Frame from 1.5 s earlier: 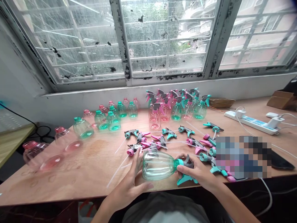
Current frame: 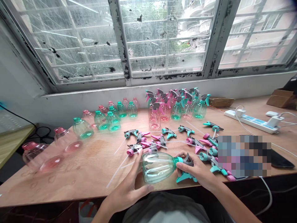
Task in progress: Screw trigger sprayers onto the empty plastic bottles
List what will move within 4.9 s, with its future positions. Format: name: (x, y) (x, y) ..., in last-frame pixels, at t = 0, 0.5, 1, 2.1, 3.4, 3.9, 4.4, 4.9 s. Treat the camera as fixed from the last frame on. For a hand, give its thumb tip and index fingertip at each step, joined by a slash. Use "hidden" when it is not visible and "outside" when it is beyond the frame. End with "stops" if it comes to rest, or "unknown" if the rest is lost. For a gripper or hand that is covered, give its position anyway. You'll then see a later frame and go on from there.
right hand: (176, 163)/(176, 161) (176, 163)/(176, 161) (176, 164)/(176, 162) (177, 165)/(176, 163) (178, 166)/(179, 166) (178, 165)/(180, 166) (178, 163)/(179, 168) (179, 161)/(180, 171)

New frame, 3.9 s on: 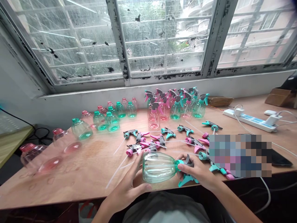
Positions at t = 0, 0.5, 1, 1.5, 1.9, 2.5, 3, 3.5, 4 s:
green transparent plastic bottle: (158, 167) (158, 167) (158, 168) (158, 171) (158, 173) (156, 174) (155, 177) (155, 176) (169, 126)
teal and grey trigger sprayer: (187, 170) (187, 170) (187, 170) (187, 171) (187, 171) (187, 173) (188, 172) (190, 174) (188, 116)
left hand: (149, 183)/(143, 151) (150, 182)/(145, 151) (149, 183)/(144, 152) (151, 192)/(145, 152) (153, 195)/(142, 150) (149, 204)/(142, 151) (151, 205)/(143, 161) (151, 199)/(141, 156) (152, 187)/(143, 150)
right hand: (177, 165)/(179, 166) (177, 163)/(178, 168) (178, 160)/(179, 171) (179, 162)/(180, 171) (178, 171)/(177, 169) (175, 184)/(175, 171) (176, 180)/(177, 174) (178, 183)/(179, 165) (176, 122)/(181, 115)

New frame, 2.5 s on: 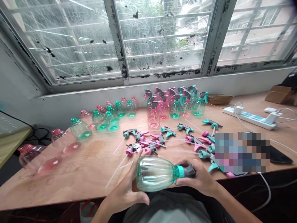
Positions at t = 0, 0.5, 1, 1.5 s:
green transparent plastic bottle: (155, 173) (155, 177) (154, 176) (169, 125)
teal and grey trigger sprayer: (187, 172) (188, 171) (189, 173) (187, 114)
left hand: (149, 203)/(141, 151) (151, 205)/(143, 160) (151, 199)/(140, 155) (152, 186)/(143, 150)
right hand: (175, 183)/(174, 170) (176, 179)/(176, 173) (178, 182)/(179, 164) (175, 121)/(181, 114)

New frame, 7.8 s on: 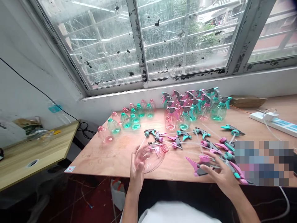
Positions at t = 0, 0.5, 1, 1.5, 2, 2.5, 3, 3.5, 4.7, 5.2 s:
pink transparent plastic bottle: (151, 157) (159, 155) (156, 153) (166, 157) (165, 151) (168, 156) stops
pink and grey trigger sprayer: (200, 166) (202, 170) (209, 167) (204, 172) (186, 161) (190, 163) stops
left hand: (141, 160)/(142, 146) (148, 152)/(150, 147) (150, 150)/(149, 145) (158, 152)/(157, 146) (161, 154)/(155, 141) (167, 165)/(158, 144) (169, 165)/(157, 144) (167, 165)/(157, 145) (169, 166)/(158, 145) (170, 168)/(157, 145)
right hand: (200, 163)/(200, 156) (197, 163)/(195, 157) (203, 161)/(200, 157) (195, 166)/(192, 160) (179, 155)/(179, 156) (183, 158)/(183, 158) stops

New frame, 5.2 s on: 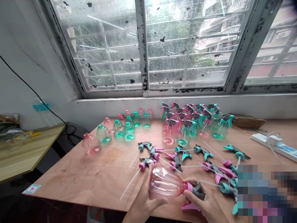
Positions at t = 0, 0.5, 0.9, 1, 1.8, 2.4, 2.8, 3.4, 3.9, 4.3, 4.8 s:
left hand: (167, 200)/(153, 163) (166, 198)/(153, 163) (167, 197)/(153, 162) (167, 197)/(153, 163) (166, 198)/(153, 163) (161, 195)/(151, 162) (166, 201)/(152, 164) (167, 200)/(153, 163) (167, 200)/(153, 162) (166, 198)/(155, 163) (165, 195)/(154, 163)

